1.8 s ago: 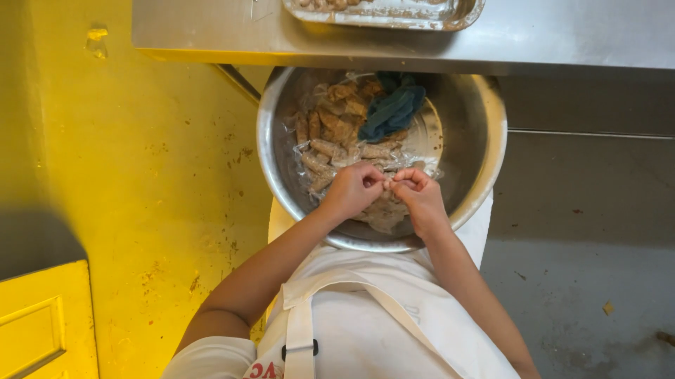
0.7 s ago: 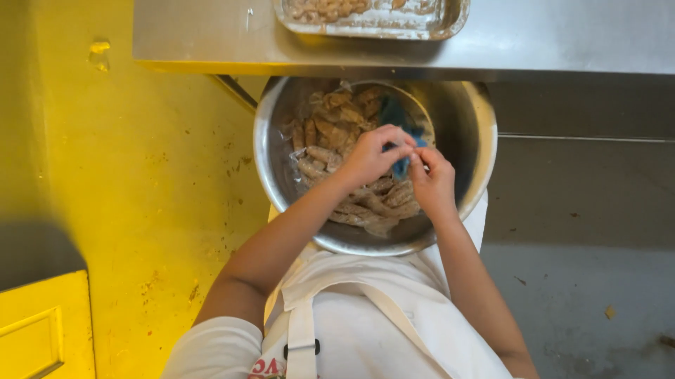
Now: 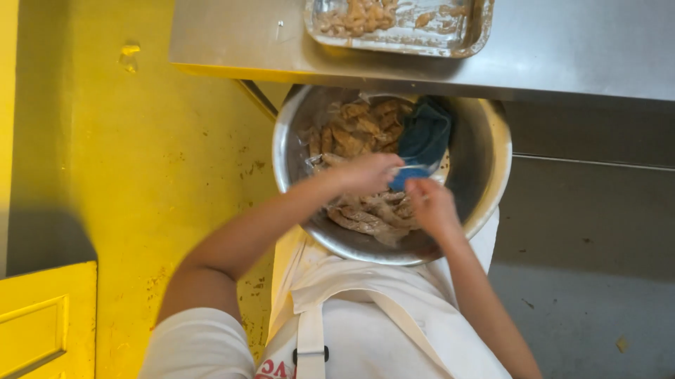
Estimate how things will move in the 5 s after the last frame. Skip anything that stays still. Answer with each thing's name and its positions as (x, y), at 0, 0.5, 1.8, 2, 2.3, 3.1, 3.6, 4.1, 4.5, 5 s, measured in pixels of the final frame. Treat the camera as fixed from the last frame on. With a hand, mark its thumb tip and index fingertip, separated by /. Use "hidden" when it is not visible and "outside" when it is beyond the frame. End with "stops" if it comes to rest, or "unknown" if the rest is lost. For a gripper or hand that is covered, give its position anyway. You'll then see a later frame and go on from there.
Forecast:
plastic-wrapped sausage: hidden (387, 204) (401, 182) (374, 208) (393, 190) (409, 187) (418, 163) (411, 171) (410, 174) (406, 180)
left hand: (397, 175)/(406, 162) (384, 207)/(387, 195) (415, 174)/(423, 163) (405, 158)/(412, 160) (401, 163)/(407, 179) (291, 76)/(288, 58) (414, 166)/(407, 169) (267, 24)/(273, 16) (418, 195)/(424, 171) (334, 65)/(341, 27)
right hand: (410, 190)/(410, 187) (398, 198)/(395, 197) (408, 179)/(398, 193) (393, 188)/(386, 201) (393, 194)/(382, 201) (425, 175)/(414, 180) (427, 157)/(424, 152) (424, 157)/(415, 161) (410, 154)/(401, 162) (414, 163)/(405, 171)

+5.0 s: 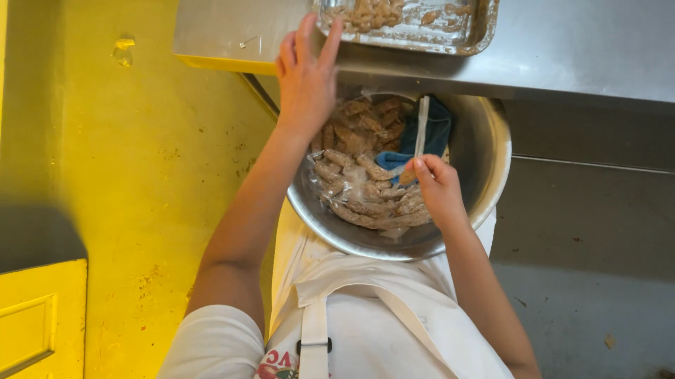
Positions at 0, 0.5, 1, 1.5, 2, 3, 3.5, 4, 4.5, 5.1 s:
blue cloth: (426, 133) (426, 133) (426, 133) (426, 133) (426, 133) (408, 137) (383, 126) stops
plastic-wrapped sausage: (408, 176) (391, 159) (405, 191) (397, 202) (407, 190) (416, 160) (378, 154) hidden hidden hidden
plastic-wrapped sausage: hidden hidden hidden hidden hidden hidden hidden (406, 156) (388, 196) (402, 194)
left hand: (340, 60)/(348, 22) (399, 180)/(403, 190) (399, 186)/(400, 178) (393, 198)/(391, 194) (409, 177)/(405, 179) (406, 123)/(407, 124) (392, 156)/(398, 146) (398, 155)/(395, 151) (378, 102)/(386, 124) (400, 177)/(409, 160)
right hand: (416, 159)/(407, 167) (414, 155)/(408, 155) (406, 185)/(405, 181) (399, 197)/(406, 189) (409, 190)/(403, 187) (411, 150)/(406, 151) (400, 182)/(400, 198) (408, 147)/(396, 154) (400, 169)/(395, 170) (400, 172)/(393, 183)

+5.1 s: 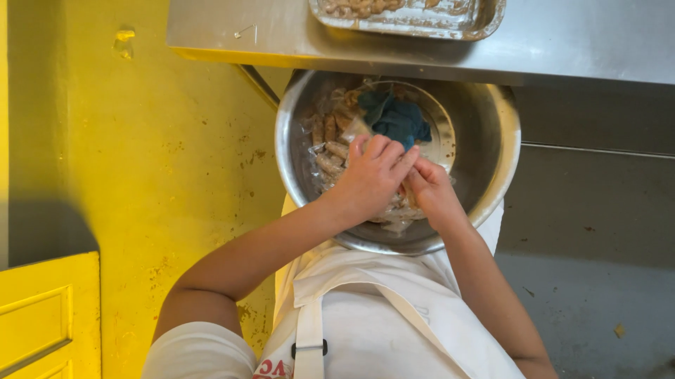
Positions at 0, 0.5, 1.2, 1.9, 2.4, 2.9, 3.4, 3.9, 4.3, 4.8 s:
blue cloth: (397, 118) (397, 118) (397, 118) (397, 118) (397, 118) (397, 118) (397, 118) (397, 118) (397, 118) (410, 120)
plastic-wrapped sausage: (406, 187) (496, 178) (402, 144) (376, 175) (407, 147) (403, 155) (402, 175) (408, 190) (405, 204) (419, 193)
left hand: (404, 170)/(413, 153) (410, 77)/(411, 77) (404, 151)/(412, 165) (263, 35)/(254, 28) (305, 59)/(308, 52) (408, 142)/(410, 135) (331, 56)/(332, 47) (405, 187)/(402, 185) (406, 195)/(406, 191) (405, 157)/(404, 150)
right hand: (404, 164)/(397, 176) (500, 162)/(485, 170) (416, 135)/(414, 138) (397, 164)/(395, 171) (437, 142)/(433, 148) (422, 147)/(420, 149) (422, 170)/(422, 169) (414, 181)/(418, 173) (408, 193)/(417, 189) (424, 170)/(421, 166)

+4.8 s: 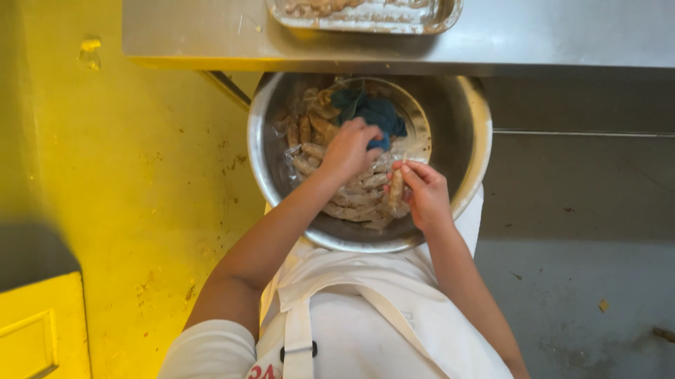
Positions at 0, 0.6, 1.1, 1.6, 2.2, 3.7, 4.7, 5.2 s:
blue cloth: (377, 117) (376, 128) (329, 115) stops
plastic-wrapped sausage: (397, 188) (396, 152) (387, 149) hidden hidden hidden hidden hidden
plastic-wrapped sausage: hidden hidden hidden (356, 192) (384, 153) (390, 174) (393, 174) (383, 182)
left hand: (381, 153)/(381, 146) (391, 133)/(388, 118) (394, 163)/(390, 120) (353, 136)/(365, 115) (388, 162)/(395, 159) (246, 66)/(246, 37) (269, 26)/(283, 28) (382, 152)/(397, 144)
right hand: (400, 165)/(398, 161) (396, 139)/(392, 143) (407, 149)/(398, 141) (364, 193)/(361, 193) (388, 168)/(375, 149) (401, 164)/(392, 168) (414, 147)/(404, 157) (390, 153)/(382, 162)

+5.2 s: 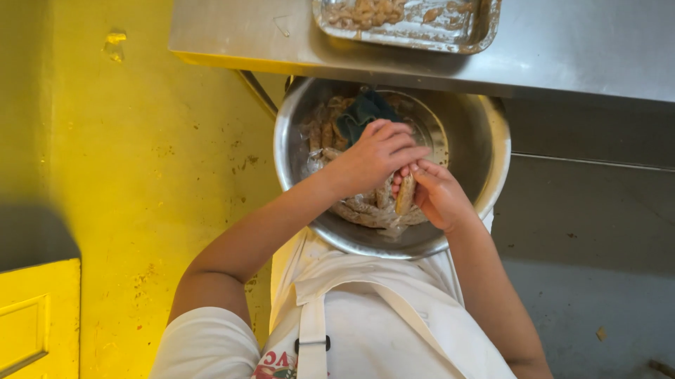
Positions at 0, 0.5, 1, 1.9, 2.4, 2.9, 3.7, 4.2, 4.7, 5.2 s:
blue cloth: (367, 113) (367, 113) (367, 113) (367, 113) (367, 113) (367, 113) (367, 113) (367, 113) (367, 113) (395, 138)
plastic-wrapped sausage: (406, 193) (406, 200) (472, 188) (430, 193) (435, 200) (430, 194) (409, 194) (395, 207) (422, 190) (435, 179)
left hand: (410, 163)/(424, 157) (403, 180)/(418, 164) (409, 97)/(415, 89) (402, 138)/(388, 67) (388, 76)/outside (405, 147)/(392, 82) (407, 188)/(408, 178) (394, 201)/(395, 197) (420, 186)/(415, 186) (392, 138)/(389, 132)
right hand: (413, 166)/(405, 174) (404, 176)/(396, 183) (475, 172)/(462, 181) (432, 182)/(421, 188) (433, 192)/(423, 200) (424, 186)/(417, 190) (412, 187)/(410, 183) (398, 201)/(404, 191) (418, 194)/(413, 186) (441, 162)/(431, 162)

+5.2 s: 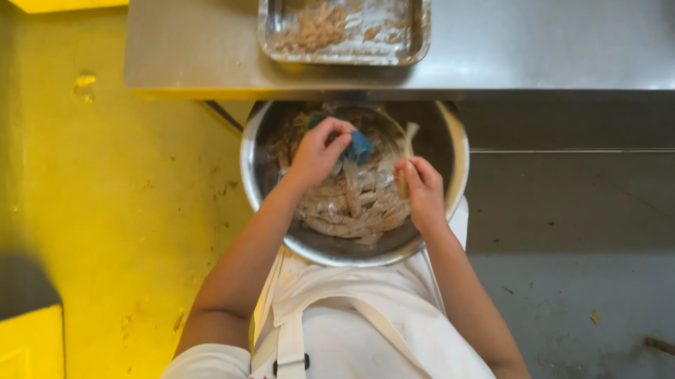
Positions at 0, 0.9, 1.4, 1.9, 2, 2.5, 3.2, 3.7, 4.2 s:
blue cloth: (348, 142) (321, 130) (308, 141) stops
plastic-wrapped sausage: (403, 179) (324, 166) hidden hidden hidden hidden hidden hidden hidden
plastic-wrapped sausage: (352, 195) (352, 195) (353, 192) (359, 192) (367, 184) (346, 184) (354, 169) (371, 169) (384, 166)
left hand: (357, 143)/(353, 137) (337, 165)/(343, 154) (339, 185)/(338, 182) (368, 165)/(374, 173) (373, 163)/(381, 174) (332, 139)/(344, 156) (313, 119)/(323, 117) (370, 163)/(376, 166) (262, 52)/(267, 47)
right hand: (407, 162)/(398, 163) (363, 178)/(365, 167) (354, 180)/(361, 172) (365, 180)/(355, 176) (370, 176)/(355, 166) (357, 180)/(345, 187) (380, 155)/(376, 153) (389, 147)/(385, 144) (395, 152)/(388, 168)

